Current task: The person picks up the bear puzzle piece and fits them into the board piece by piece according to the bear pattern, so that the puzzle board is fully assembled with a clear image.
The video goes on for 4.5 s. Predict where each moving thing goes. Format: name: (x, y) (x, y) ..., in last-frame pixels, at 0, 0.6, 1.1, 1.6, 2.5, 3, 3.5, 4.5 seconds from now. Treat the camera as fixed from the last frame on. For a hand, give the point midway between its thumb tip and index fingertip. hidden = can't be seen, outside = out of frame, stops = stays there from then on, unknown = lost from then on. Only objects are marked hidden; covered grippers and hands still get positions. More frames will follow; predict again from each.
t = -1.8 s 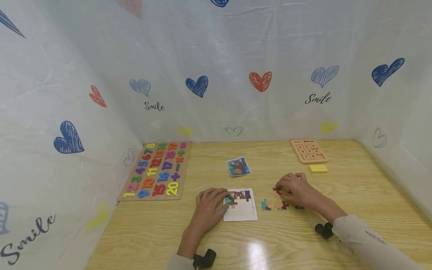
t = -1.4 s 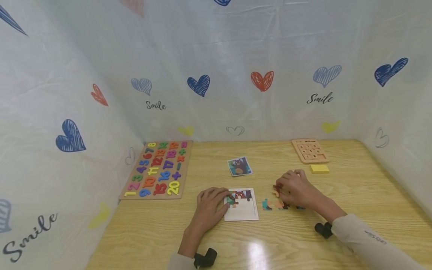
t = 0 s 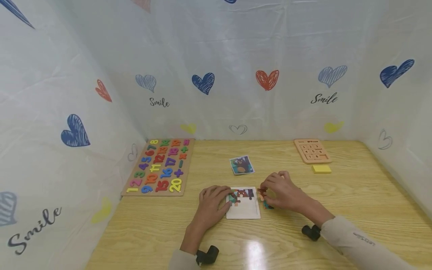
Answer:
brown and peach center puzzle piece: (261, 194) (255, 197) (252, 198) (248, 199) (243, 200) stops
right hand: (262, 196) (256, 198) (252, 199) (248, 200) (242, 201) (241, 202) (241, 203) (245, 200)

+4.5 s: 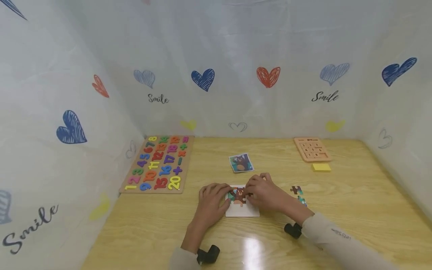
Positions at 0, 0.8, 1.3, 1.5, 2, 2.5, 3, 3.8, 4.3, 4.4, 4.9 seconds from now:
dark brown and purple puzzle piece: (296, 190) (296, 190) (297, 190) (297, 190) (296, 190) (292, 187) (286, 188) (273, 191) (265, 193) (264, 193) (259, 195)
right hand: (245, 199) (285, 188) (298, 190) (299, 191) (299, 192) (295, 190) (288, 191) (276, 194) (267, 197) (266, 197) (261, 198)

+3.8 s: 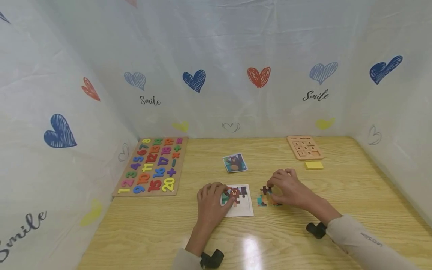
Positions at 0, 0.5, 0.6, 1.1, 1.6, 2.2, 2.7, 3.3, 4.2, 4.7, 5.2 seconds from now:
dark brown and purple puzzle piece: (266, 191) (258, 193) (258, 193) (253, 194) (247, 196) (244, 197) stops
right hand: (269, 193) (261, 196) (260, 196) (254, 198) (250, 199) (245, 199) (244, 203) (246, 200) (289, 198) (275, 200) (265, 201)

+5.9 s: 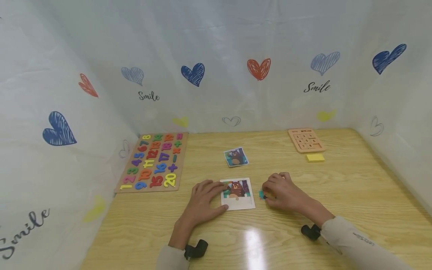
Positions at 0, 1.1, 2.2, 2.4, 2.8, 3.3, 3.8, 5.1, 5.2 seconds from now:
teal corner puzzle piece: (263, 195) (256, 192) (249, 193) (247, 193) (242, 195) (238, 197) (235, 196) (231, 199) (230, 199)
right hand: (264, 197) (258, 196) (250, 197) (248, 197) (243, 199) (239, 200) (237, 200) (233, 202) (232, 203)

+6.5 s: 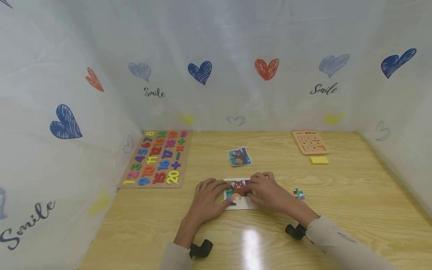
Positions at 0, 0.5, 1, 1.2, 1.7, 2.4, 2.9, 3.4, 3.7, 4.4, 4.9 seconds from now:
peach bear belly puzzle piece: hidden hidden (283, 194) (283, 194) (281, 194) (280, 193) (277, 193) (274, 193) (272, 193) (266, 193) (264, 193)
right hand: (245, 196) (270, 192) (280, 195) (283, 197) (284, 198) (283, 198) (280, 197) (277, 196) (273, 197) (269, 197) (267, 196)

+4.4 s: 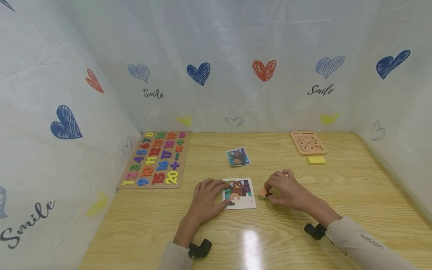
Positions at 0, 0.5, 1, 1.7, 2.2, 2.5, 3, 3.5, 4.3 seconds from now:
peach bear belly puzzle piece: (264, 193) (261, 192) (259, 192) (255, 193) (252, 194) (250, 194) (247, 196) (242, 198) (237, 198)
right hand: (267, 196) (264, 195) (261, 195) (257, 196) (255, 197) (254, 198) (249, 199) (245, 201) (238, 201)

